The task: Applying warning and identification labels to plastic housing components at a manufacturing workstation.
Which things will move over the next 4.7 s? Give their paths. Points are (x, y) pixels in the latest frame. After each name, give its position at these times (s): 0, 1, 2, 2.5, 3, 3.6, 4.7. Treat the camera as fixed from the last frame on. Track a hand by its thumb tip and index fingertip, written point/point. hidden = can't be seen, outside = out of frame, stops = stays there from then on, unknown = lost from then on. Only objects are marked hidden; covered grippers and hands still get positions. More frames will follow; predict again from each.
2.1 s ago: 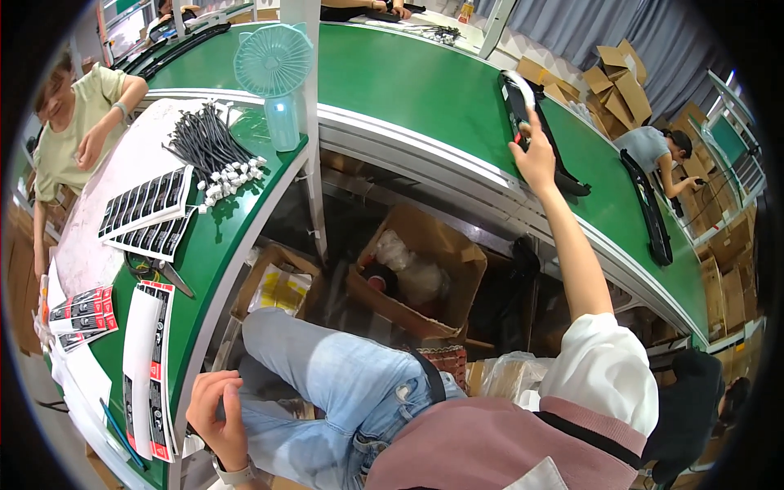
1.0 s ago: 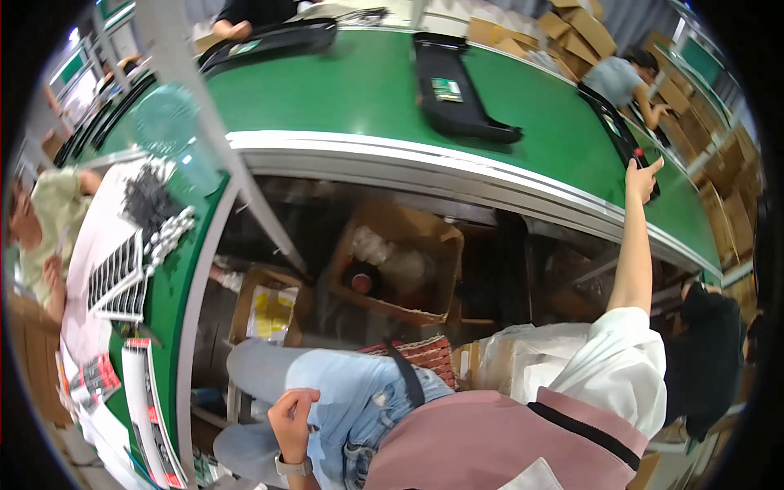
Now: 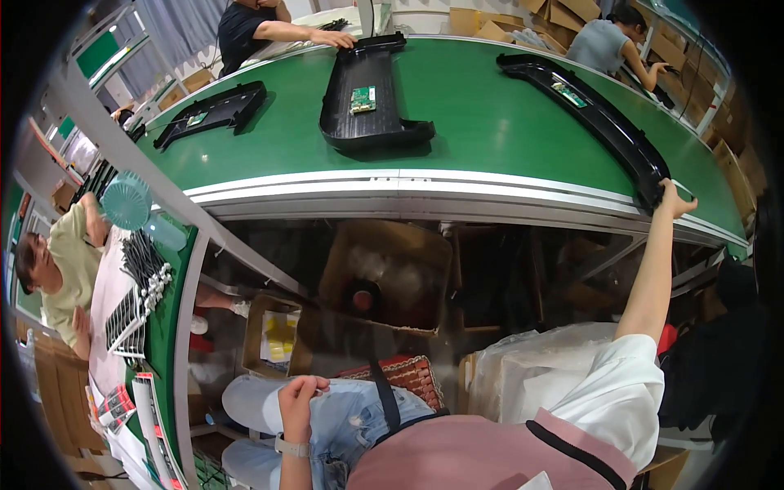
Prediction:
black plastic housing with circuit board: (594, 119) hidden (265, 412) (255, 415) outside outside (235, 488)
red and black warning label: (684, 190) hidden (294, 270) (211, 356) outside outside outside
left hand: (311, 377)/(322, 384) (240, 319)/(175, 287) outside outside/(252, 486) outside outside outside

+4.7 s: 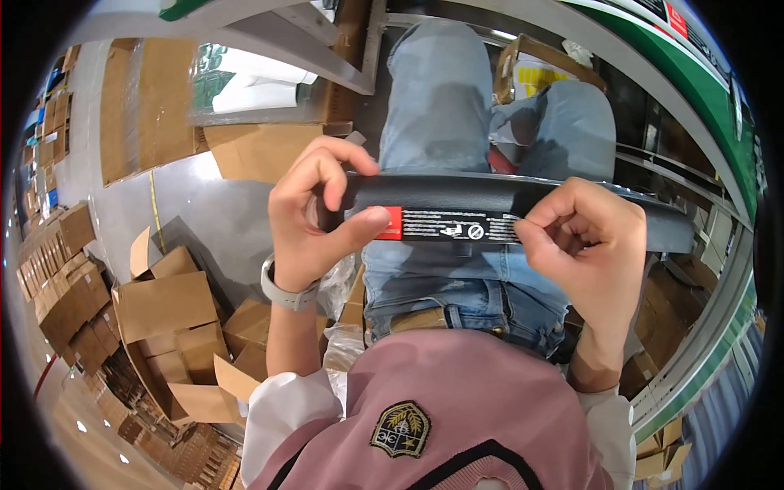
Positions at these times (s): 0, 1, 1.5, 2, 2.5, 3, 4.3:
black plastic housing with circuit board: (502, 211) (520, 202) (559, 173) (691, 216) (679, 399) (707, 421) (707, 421)
red and black warning label: (448, 225) (450, 217) (430, 136) hidden hidden hidden hidden
left hand: (386, 215)/(330, 206) (379, 204)/(326, 200) (378, 160)/(371, 114) (329, 348)/(379, 74) (534, 278)/(557, 250) unknown
right hand: (527, 222)/(542, 229) (529, 217)/(552, 168) (663, 194)/(668, 169) (674, 400)/(681, 396) (649, 428)/(647, 430) unknown

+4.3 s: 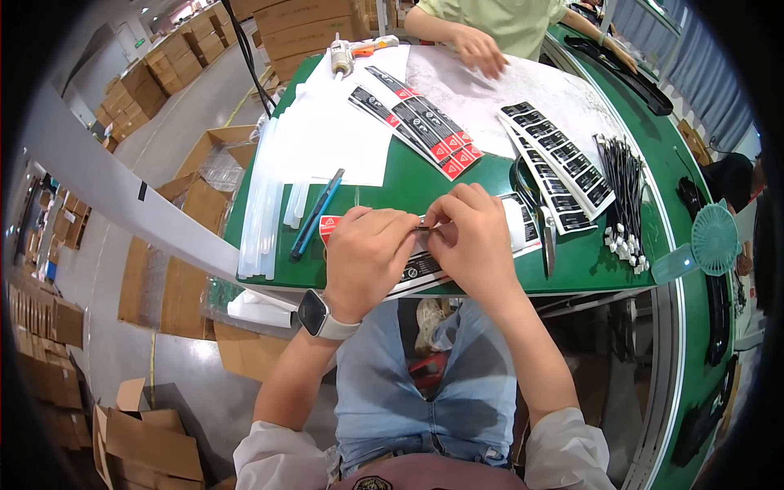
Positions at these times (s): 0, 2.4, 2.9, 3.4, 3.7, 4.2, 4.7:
red and black warning label: (419, 224) (445, 303) (443, 304) (440, 305) (435, 307) (434, 305) (433, 324)
right hand: (438, 233)/(438, 225) (463, 314)/(458, 312) (461, 316)/(457, 313) (459, 318)/(457, 313) (456, 315)/(456, 317) (444, 298)/(441, 300) (427, 303)/(425, 299)

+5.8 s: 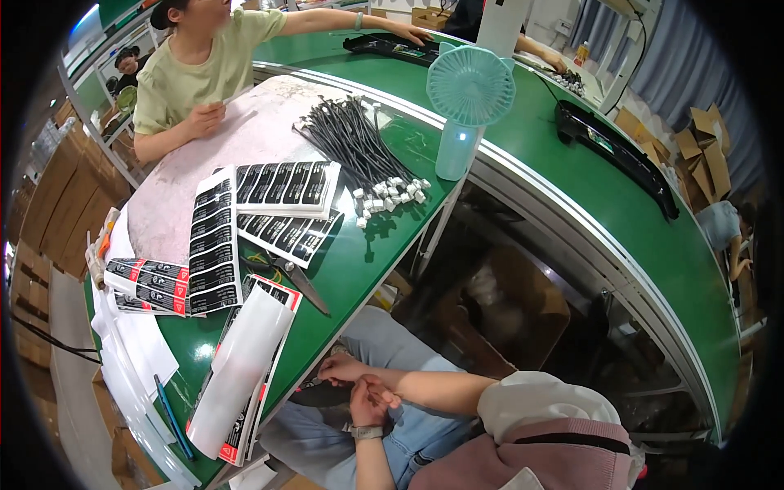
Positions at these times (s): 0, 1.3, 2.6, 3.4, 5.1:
black plastic housing with circuit board: (619, 153) (600, 141) (644, 147) (602, 168) (602, 168)
red and black warning label: (314, 379) (606, 129) (633, 48) (544, 208) (336, 417)
left hand: (354, 380)/(374, 380) (351, 384)/(360, 372) (362, 374)/(370, 368) (364, 374)/(373, 365) (369, 397)/(358, 397)
right hand: (317, 376)/(322, 378) (594, 153)/(605, 129) (628, 130)/(641, 83) (573, 254)/(575, 259) (337, 396)/(340, 397)

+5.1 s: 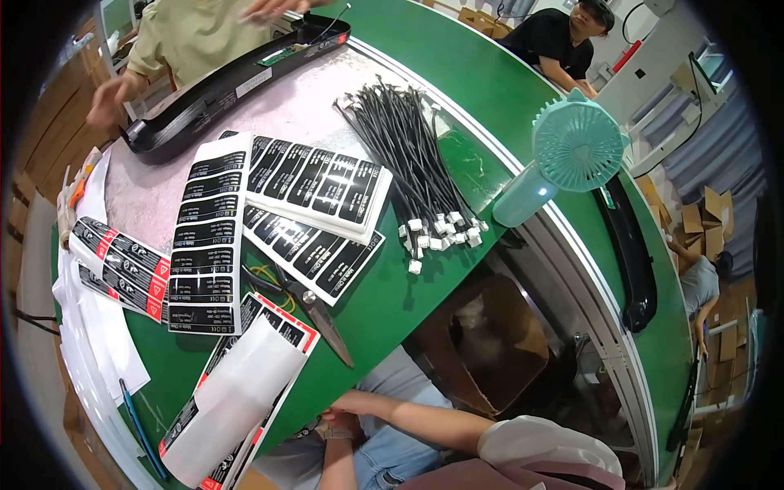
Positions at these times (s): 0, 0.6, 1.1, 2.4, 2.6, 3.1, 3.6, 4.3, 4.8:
left hand: (336, 401)/(325, 398) (325, 398)/(330, 405) (336, 391)/(340, 377) (332, 386)/(335, 371) (326, 386)/(330, 371) stops

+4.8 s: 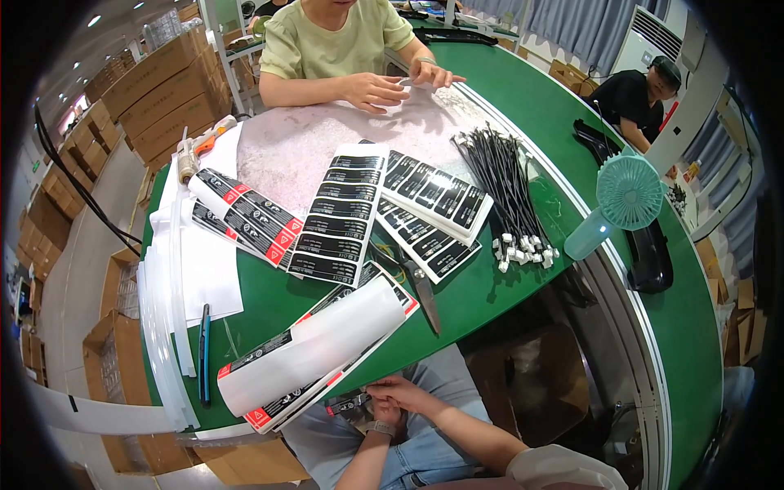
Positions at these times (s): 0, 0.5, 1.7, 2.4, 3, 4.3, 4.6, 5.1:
teal handheld fan: (620, 203) (620, 203) (620, 203) (620, 203) (620, 203) (620, 203) (620, 203) (595, 194)
left hand: (376, 387)/(381, 380) (378, 384)/(381, 379) (371, 386)/(377, 382) (374, 385)/(384, 377) (377, 386)/(390, 378) (451, 455)/(452, 444) (579, 278)/(571, 235) (589, 245)/(573, 221)
right hand: (369, 389)/(366, 389) (368, 388)/(364, 388) (368, 389)/(360, 386) (368, 390)/(362, 388) (365, 393)/(361, 392) (355, 397)/(355, 397) (351, 390)/(348, 393) (340, 392)/(335, 395)

